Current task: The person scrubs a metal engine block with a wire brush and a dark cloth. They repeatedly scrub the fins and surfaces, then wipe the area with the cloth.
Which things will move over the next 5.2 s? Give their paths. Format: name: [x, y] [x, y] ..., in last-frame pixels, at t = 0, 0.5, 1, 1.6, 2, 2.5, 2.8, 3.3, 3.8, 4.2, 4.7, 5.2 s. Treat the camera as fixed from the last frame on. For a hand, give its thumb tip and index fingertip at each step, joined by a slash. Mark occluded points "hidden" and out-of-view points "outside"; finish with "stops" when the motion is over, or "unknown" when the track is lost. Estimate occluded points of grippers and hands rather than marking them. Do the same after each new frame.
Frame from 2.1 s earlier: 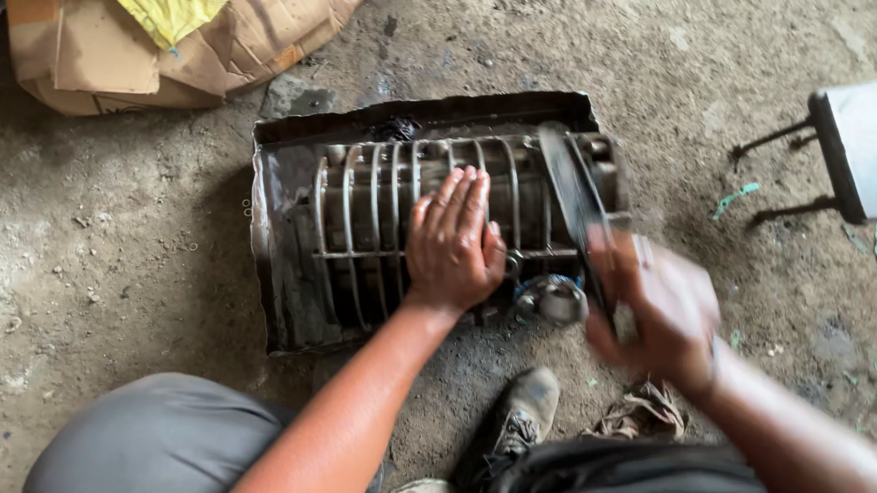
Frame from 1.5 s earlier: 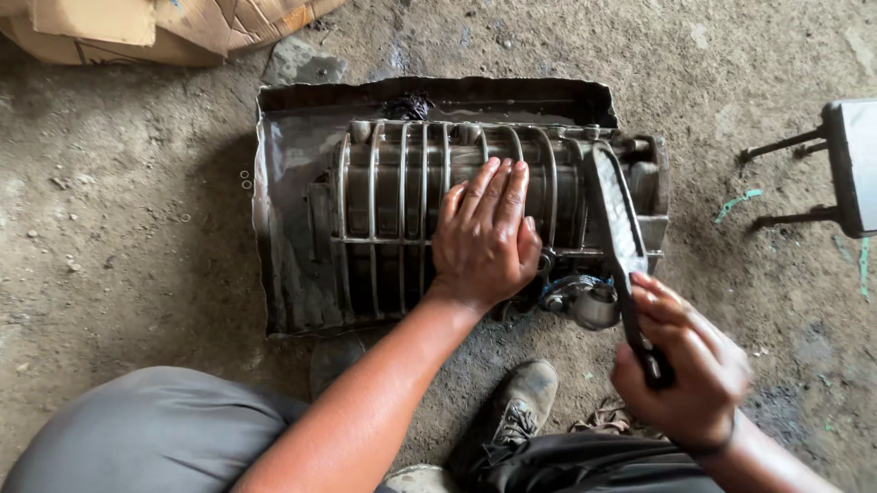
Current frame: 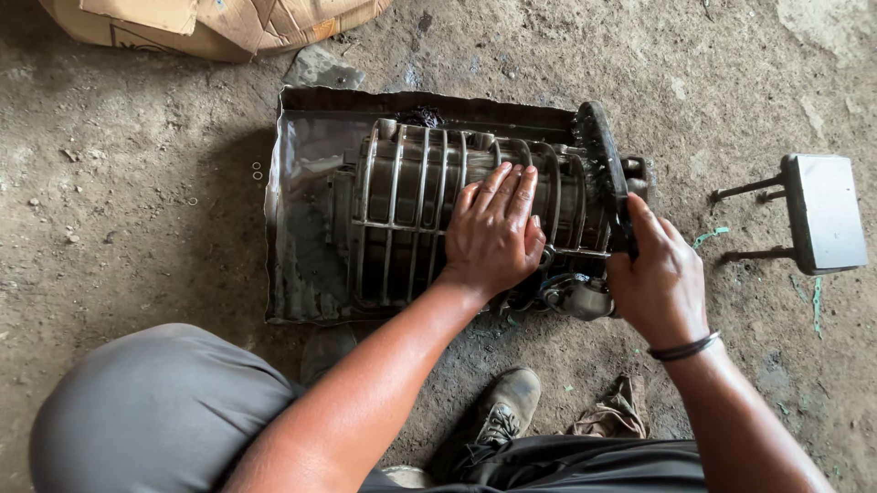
black-handled wire brush: [610, 185] [601, 194] [604, 195] [607, 155] [620, 196] [609, 218] [610, 181] [622, 191] [607, 141] [605, 175] [642, 230] [637, 261]
right hand: [627, 255]/[638, 194] [615, 256]/[619, 211] [619, 252]/[628, 202] [606, 217]/[617, 168] [615, 254]/[631, 209] [622, 272]/[606, 240] [619, 234]/[604, 205] [627, 251]/[640, 196] [611, 188]/[627, 157] [603, 220]/[623, 184] [628, 290]/[654, 235] [625, 320]/[651, 260]

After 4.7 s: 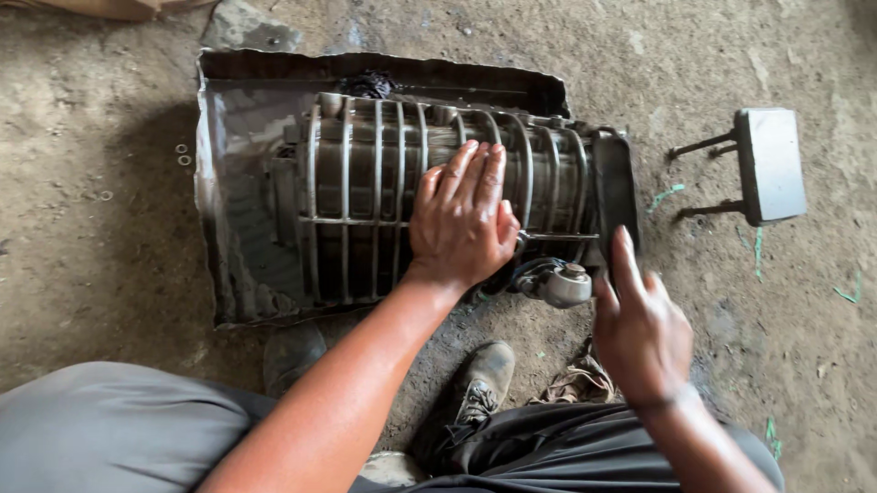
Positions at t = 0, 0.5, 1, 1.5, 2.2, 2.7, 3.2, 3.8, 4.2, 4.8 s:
black-handled wire brush: [617, 212] [614, 246] [610, 215] [624, 165] [621, 248] [628, 200] [633, 140] [623, 166] [627, 126] [621, 117]
right hand: [605, 274]/[629, 217] [604, 307]/[629, 245] [599, 284]/[629, 228] [605, 227]/[638, 171] [610, 325]/[642, 261] [627, 255]/[642, 194] [626, 200]/[646, 151] [612, 226]/[634, 177] [617, 180]/[639, 134] [610, 169]/[635, 120]

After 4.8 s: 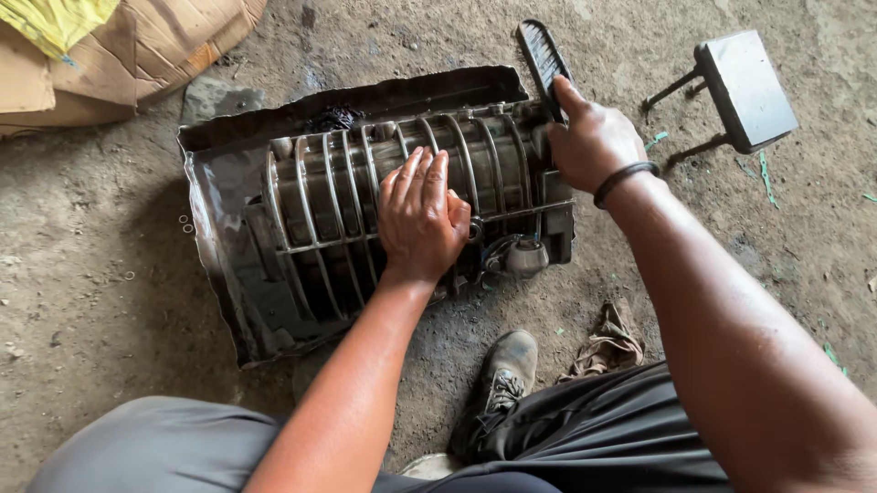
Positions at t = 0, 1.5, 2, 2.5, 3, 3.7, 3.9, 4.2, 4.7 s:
black-handled wire brush: [547, 74] [553, 202] [570, 228] [568, 204] [543, 152] [570, 243] [536, 125] [554, 173] [527, 112]
right hand: [552, 125]/[562, 72] [563, 278]/[575, 212] [577, 285]/[583, 220] [578, 272]/[580, 202] [556, 223]/[560, 164] [580, 306]/[588, 241] [553, 180]/[556, 133] [562, 237]/[570, 174] [541, 167]/[542, 114]

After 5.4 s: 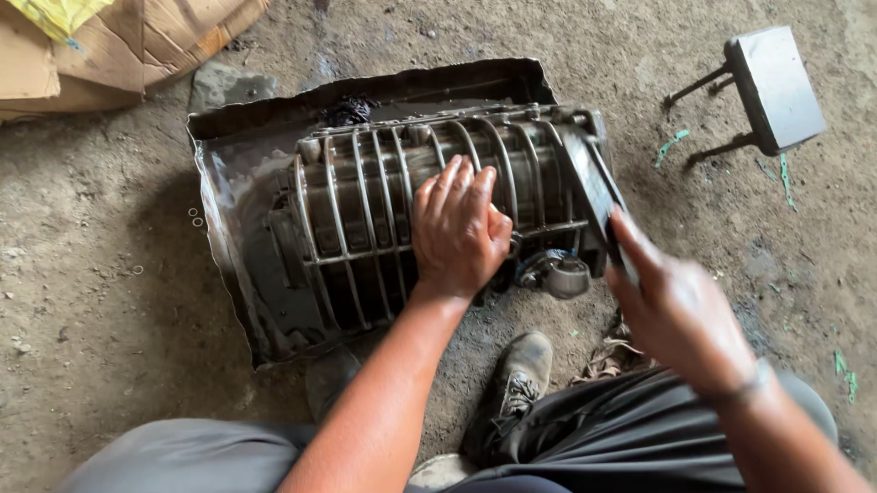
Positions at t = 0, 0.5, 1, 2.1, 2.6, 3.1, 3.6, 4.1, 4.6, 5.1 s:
black-handled wire brush: [598, 199] [593, 175] [604, 134] [572, 137] [561, 115] [559, 109] [578, 146] [606, 207] [605, 176] [599, 174]
right hand: [599, 261]/[608, 196] [608, 244]/[617, 185] [609, 201]/[619, 139] [588, 211]/[588, 148] [590, 177]/[586, 126] [581, 160]/[578, 117] [595, 206]/[599, 149] [615, 269]/[620, 200] [630, 241]/[626, 178] [608, 241]/[614, 177]

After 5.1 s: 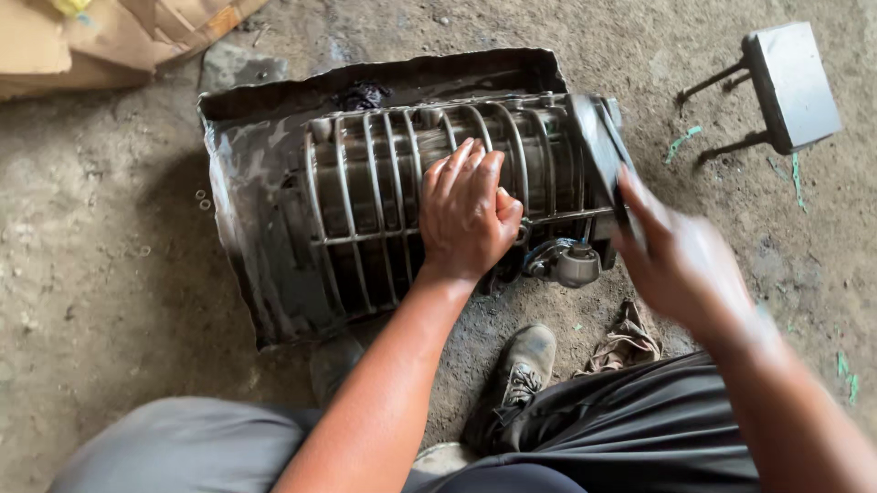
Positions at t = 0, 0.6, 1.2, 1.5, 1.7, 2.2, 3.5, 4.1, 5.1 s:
black-handled wire brush: [604, 162] [611, 221] [616, 231] [590, 128] [615, 202] [590, 132] [619, 201] [615, 175] [661, 111]
ribbed metal engine block: [452, 205] [458, 210] [461, 207] [460, 215] [459, 210] [461, 207] [460, 211] [454, 215] [475, 208]
right hand: [610, 229]/[619, 164] [617, 300]/[634, 229] [619, 312]/[628, 232] [622, 210]/[613, 135] [626, 302]/[631, 206] [616, 214]/[603, 132] [652, 294]/[630, 199] [650, 252]/[624, 174] [646, 193]/[693, 112]

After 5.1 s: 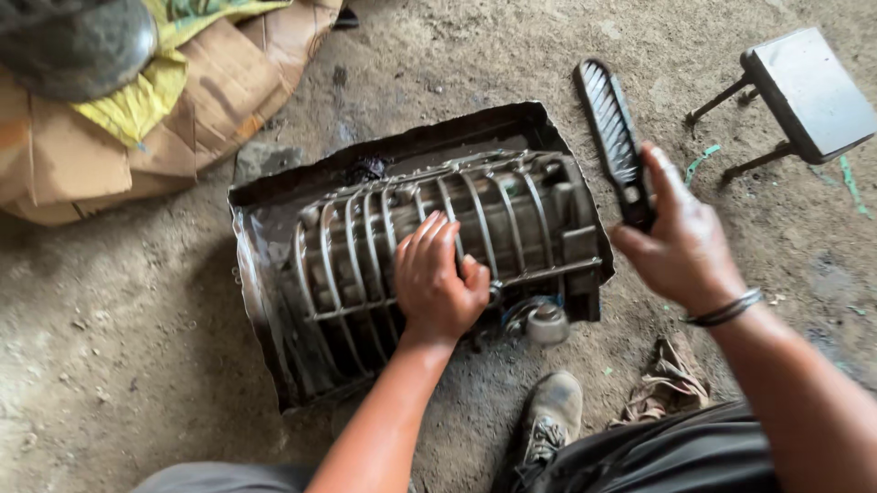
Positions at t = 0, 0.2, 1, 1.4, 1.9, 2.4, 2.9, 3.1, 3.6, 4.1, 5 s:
black-handled wire brush: [615, 144] [599, 163] [605, 174] [605, 175] [604, 175] [606, 172] [606, 176] [602, 178] [565, 192] [548, 193] [530, 174]
ribbed metal engine block: [441, 263] [443, 260] [473, 251] [471, 255] [466, 257] [465, 259] [465, 258] [465, 262] [454, 280] [461, 274] [452, 265]
left hand: [464, 256]/[454, 223] [459, 252]/[448, 219] [584, 255]/[583, 193] [581, 232]/[533, 161] [593, 210]/[525, 156] [586, 172]/[528, 165] [565, 216]/[519, 164] [499, 198]/[494, 178] [502, 218]/[506, 158] [508, 222]/[510, 168] [518, 226]/[463, 183]
right hand: [615, 225]/[650, 139] [589, 235]/[626, 166] [592, 234]/[610, 190] [594, 235]/[608, 194] [592, 237]/[613, 194] [594, 239]/[614, 195] [593, 236]/[619, 193] [590, 236]/[607, 191] [608, 243]/[602, 201] [527, 203]/[529, 186] [540, 178]/[536, 170]

